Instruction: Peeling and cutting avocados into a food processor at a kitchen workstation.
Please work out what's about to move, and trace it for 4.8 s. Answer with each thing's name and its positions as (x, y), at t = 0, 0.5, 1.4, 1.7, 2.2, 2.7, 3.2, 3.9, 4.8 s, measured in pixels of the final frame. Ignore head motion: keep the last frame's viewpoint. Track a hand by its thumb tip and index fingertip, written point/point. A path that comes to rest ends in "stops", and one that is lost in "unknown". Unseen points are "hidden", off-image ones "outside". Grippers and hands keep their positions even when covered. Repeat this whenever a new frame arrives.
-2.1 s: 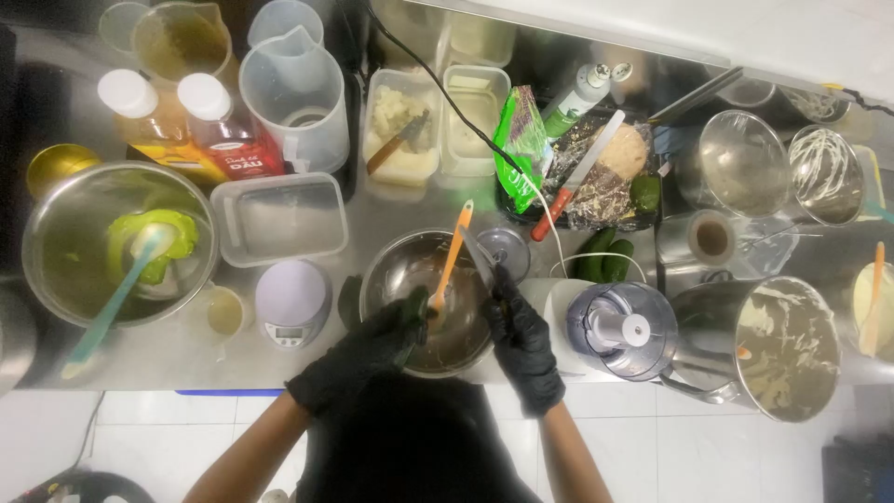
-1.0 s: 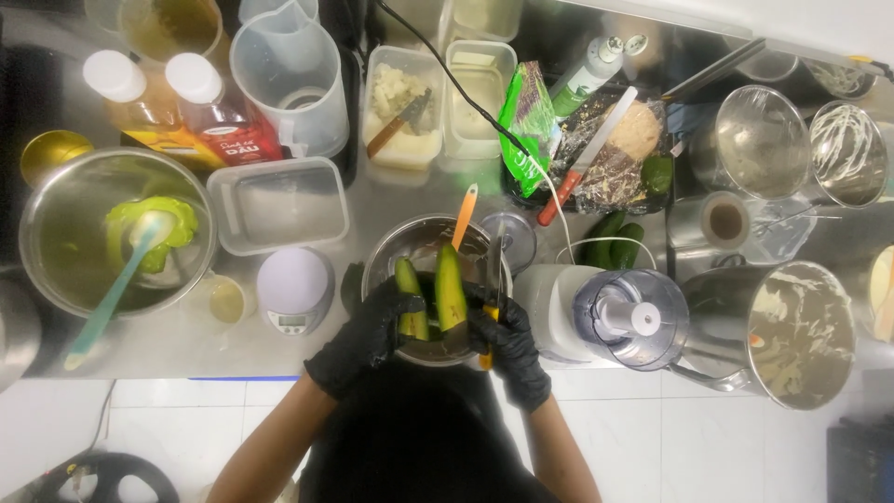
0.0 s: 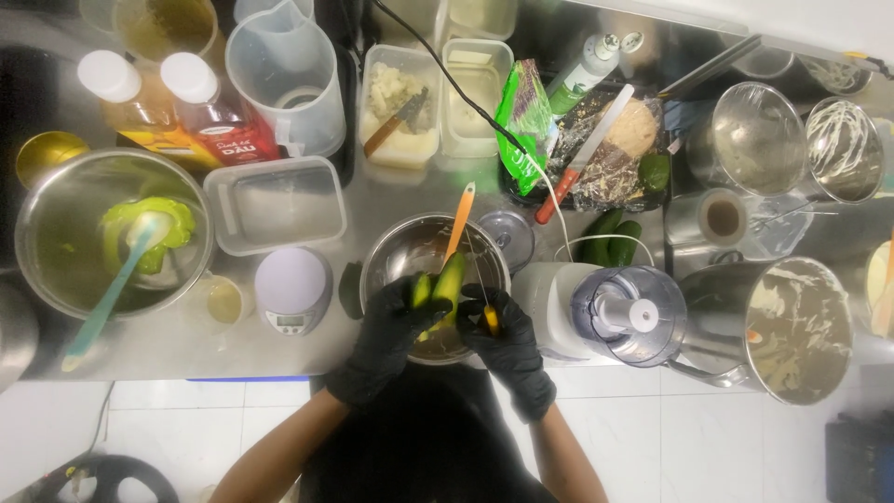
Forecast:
yellow-handled knife: (486, 302) (483, 303) (502, 297) (500, 288) (475, 297) (483, 302) (484, 302) (490, 303) (505, 309)
slender avocado, later one half: (420, 299) (420, 296) (420, 315) (424, 311) (415, 305) (418, 305) (430, 315) (421, 330) (382, 307)
slender avocado half: (447, 288) (447, 288) (445, 313) (449, 308) (444, 301) (453, 304) (454, 319) (452, 324) (424, 308)
green avocado peel: hidden hidden hidden hidden hidden hidden hidden (459, 333) (479, 327)
left hand: (444, 310)/(440, 298) (443, 307)/(441, 295) (431, 316)/(450, 303) (432, 307)/(453, 297) (434, 310)/(440, 297) (444, 319)/(447, 290) (450, 336)/(452, 316) (432, 330)/(457, 307) (401, 314)/(414, 304)
right hand: (461, 326)/(466, 293) (460, 324)/(469, 293) (469, 328)/(480, 299) (474, 330)/(480, 296) (462, 316)/(460, 300) (469, 322)/(470, 302) (469, 327)/(464, 320) (477, 330)/(472, 324) (494, 333)/(494, 326)

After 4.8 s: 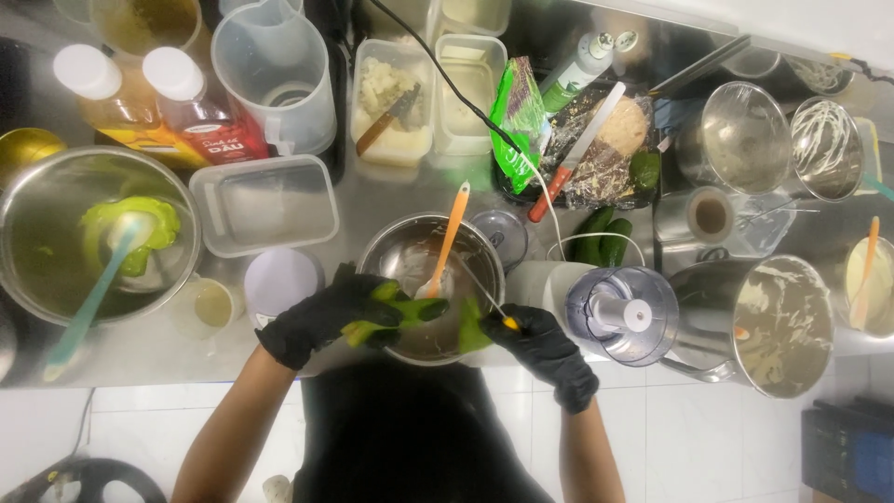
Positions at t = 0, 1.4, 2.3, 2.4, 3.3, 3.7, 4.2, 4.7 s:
yellow-handled knife: (497, 309) (453, 308) (509, 298) (500, 301) (631, 354) (584, 357) (652, 347) (650, 359)
slender avocado, later one half: (374, 310) (406, 325) (385, 305) (410, 314) (496, 332) (486, 324) (453, 309) (411, 310)
slender avocado half: (416, 310) (423, 311) (421, 299) (444, 311) (555, 342) (533, 341) (581, 335) (595, 327)
green avocado peel: (472, 328) hidden hidden hidden (449, 300) (449, 300) hidden hidden
left hand: (393, 317)/(406, 306) (429, 320)/(437, 310) (413, 324)/(422, 288) (436, 338)/(439, 302) (535, 358)/(545, 306) (506, 339)/(517, 317) (470, 325)/(482, 308) (414, 273)/(437, 273)
right hand: (487, 333)/(486, 326) (453, 327)/(452, 291) (484, 324)/(479, 299) (487, 323)/(474, 317) (563, 368)/(582, 344) (543, 369)/(554, 342) (600, 365)/(619, 348) (626, 359)/(648, 337)

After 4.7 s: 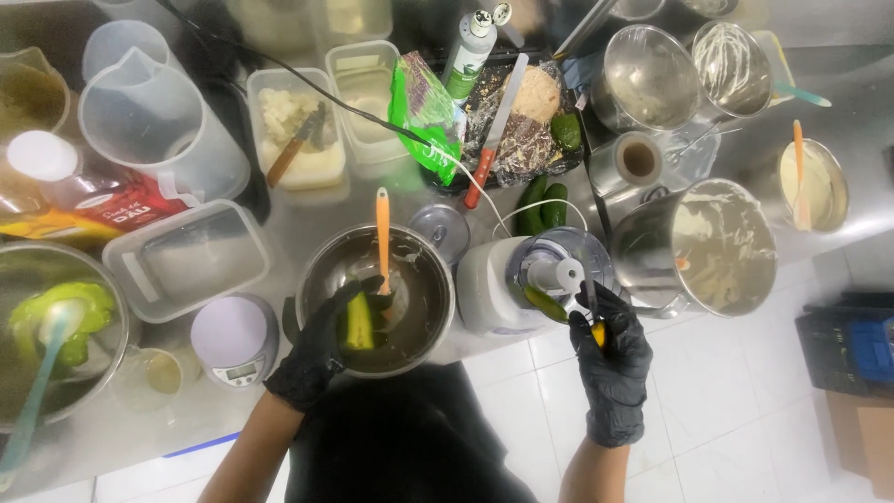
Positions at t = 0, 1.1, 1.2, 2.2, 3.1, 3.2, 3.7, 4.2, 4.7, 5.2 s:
yellow-handled knife: (594, 314) (429, 309) (430, 310) (412, 315) (434, 305) (426, 306) (425, 311) (444, 302) (475, 290) (469, 294)
slender avocado, later one half: (359, 321) (373, 298) (374, 298) (369, 299) (386, 311) (392, 323) (387, 335) (377, 340) (361, 349) (342, 338)
green avocado peel: hidden hidden hidden hidden hidden hidden hidden (402, 340) (432, 341) (440, 327)
left hand: (351, 285)/(380, 279) (357, 288)/(372, 271) (361, 287)/(378, 274) (358, 291)/(368, 269) (360, 296)/(366, 268) (389, 317)/(375, 273) (380, 343)/(391, 292) (366, 352)/(388, 301) (363, 354)/(389, 331) (347, 338)/(373, 319)
right hand: (573, 319)/(588, 293) (412, 338)/(408, 321) (415, 338)/(410, 322) (395, 341)/(393, 320) (422, 333)/(422, 314) (426, 340)/(423, 311) (419, 343)/(411, 322) (435, 346)/(425, 322) (468, 332)/(448, 309) (466, 322)/(455, 301)

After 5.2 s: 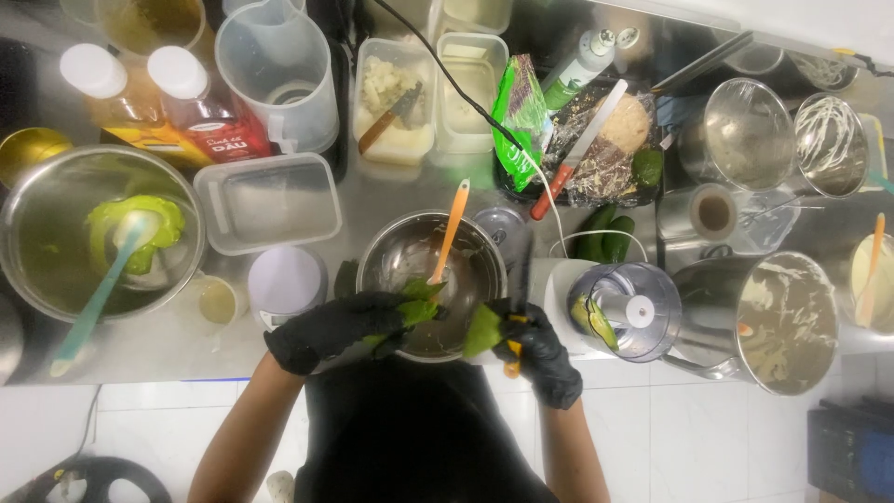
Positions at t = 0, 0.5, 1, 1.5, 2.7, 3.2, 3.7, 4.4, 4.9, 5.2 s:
yellow-handled knife: (520, 305) (471, 307) (457, 307) (449, 302) (446, 327) (444, 320) (451, 335) (452, 330) (455, 325) (465, 333)
slender avocado, later one half: (398, 319) (411, 294) (425, 293) (428, 297) (408, 269) (411, 271) stops
left hand: (405, 320)/(429, 307) (414, 281)/(425, 253) (429, 287)/(436, 261) (424, 280)/(436, 258) (400, 263)/(412, 246) (406, 266)/(413, 246) (406, 263)/(412, 235) (405, 267)/(409, 241) stops
right hand: (512, 331)/(503, 308) (461, 327)/(456, 298) (443, 333)/(450, 306) (446, 332)/(459, 302) (478, 376)/(472, 343) (465, 331)/(435, 322) (476, 376)/(462, 339) (460, 355)/(449, 330) (465, 359)/(458, 321) (477, 375)/(470, 333)

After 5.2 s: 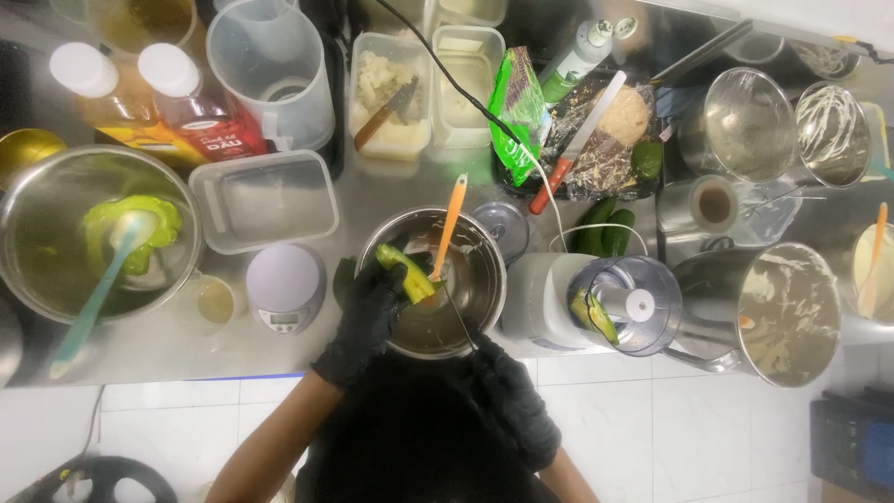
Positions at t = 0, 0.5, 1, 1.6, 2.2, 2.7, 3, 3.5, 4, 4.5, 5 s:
yellow-handled knife: (465, 330) hidden hidden (423, 328) (445, 326) (440, 344) (463, 347) (456, 337) (442, 318) (443, 337) (418, 351)
slender avocado, later one half: (407, 274) (602, 299) (616, 331) stops
plump avocado, later one half: (344, 282) (344, 282) (344, 282) (349, 289) (339, 302) (400, 302) (435, 304) (438, 299) (430, 282) (433, 291) (427, 318)
left hand: (400, 268)/(406, 243) (608, 312)/(617, 268) (605, 276)/(633, 235) (359, 294)/(358, 287) (342, 295)/(356, 299) (406, 328)/(403, 269) (447, 337)/(444, 272) (447, 331)/(442, 272) (426, 289)/(432, 259) (403, 265)/(441, 260) (428, 281)/(460, 286)
right hand: (478, 371)/(470, 329) (459, 367)/(453, 341) (456, 353)/(445, 348) (442, 350)/(431, 342) (452, 353)/(443, 323) (446, 344)/(436, 305) (471, 351)/(471, 308) (462, 353)/(470, 299) (451, 345)/(467, 296) (449, 352)/(458, 304) (455, 372)/(451, 328)

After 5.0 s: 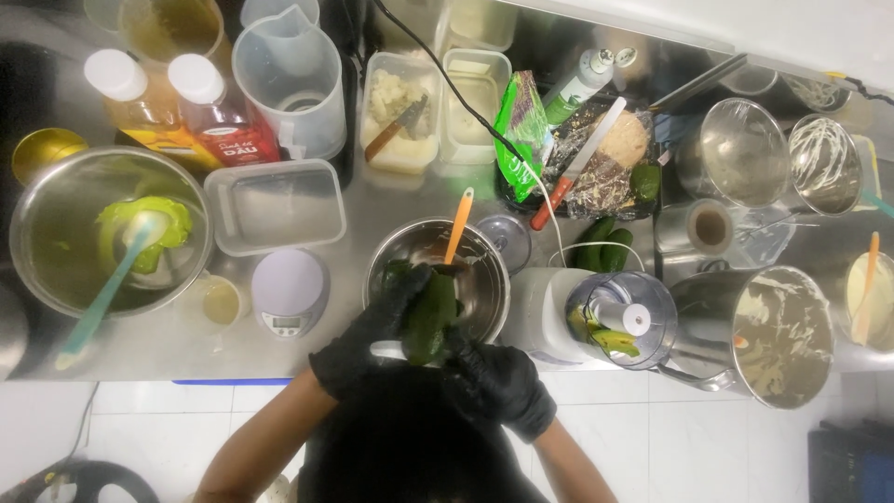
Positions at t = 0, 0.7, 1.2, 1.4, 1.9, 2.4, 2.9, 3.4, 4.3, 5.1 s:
yellow-handled knife: (419, 352) (439, 388) (440, 377) (478, 347) (466, 304) (478, 296) (485, 299) (488, 295) (498, 284) (491, 285)
plump avocado, later one half: (429, 320) (399, 374) (369, 376) (385, 317) (442, 317) (468, 320) (471, 324) (461, 315) (438, 297) (430, 305)
avocado half with pit: hidden hidden hidden hidden hidden (408, 318) (329, 290) (350, 274) stops
left hand: (432, 283)/(462, 290) (425, 330)/(446, 334) (392, 338)/(417, 346) (394, 279)/(425, 289) (435, 327)/(450, 272) (413, 325)/(424, 273) (327, 298)/(321, 258) (349, 278)/(333, 251) (435, 311)/(438, 271) (429, 308)/(435, 284)
right hand: (455, 375)/(452, 330) (464, 400)/(454, 347) (480, 386)/(466, 349) (484, 380)/(479, 339) (449, 343)/(453, 313) (490, 325)/(476, 296) (493, 328)/(475, 301) (480, 329)/(476, 299) (463, 311)/(481, 273) (466, 318)/(471, 285)

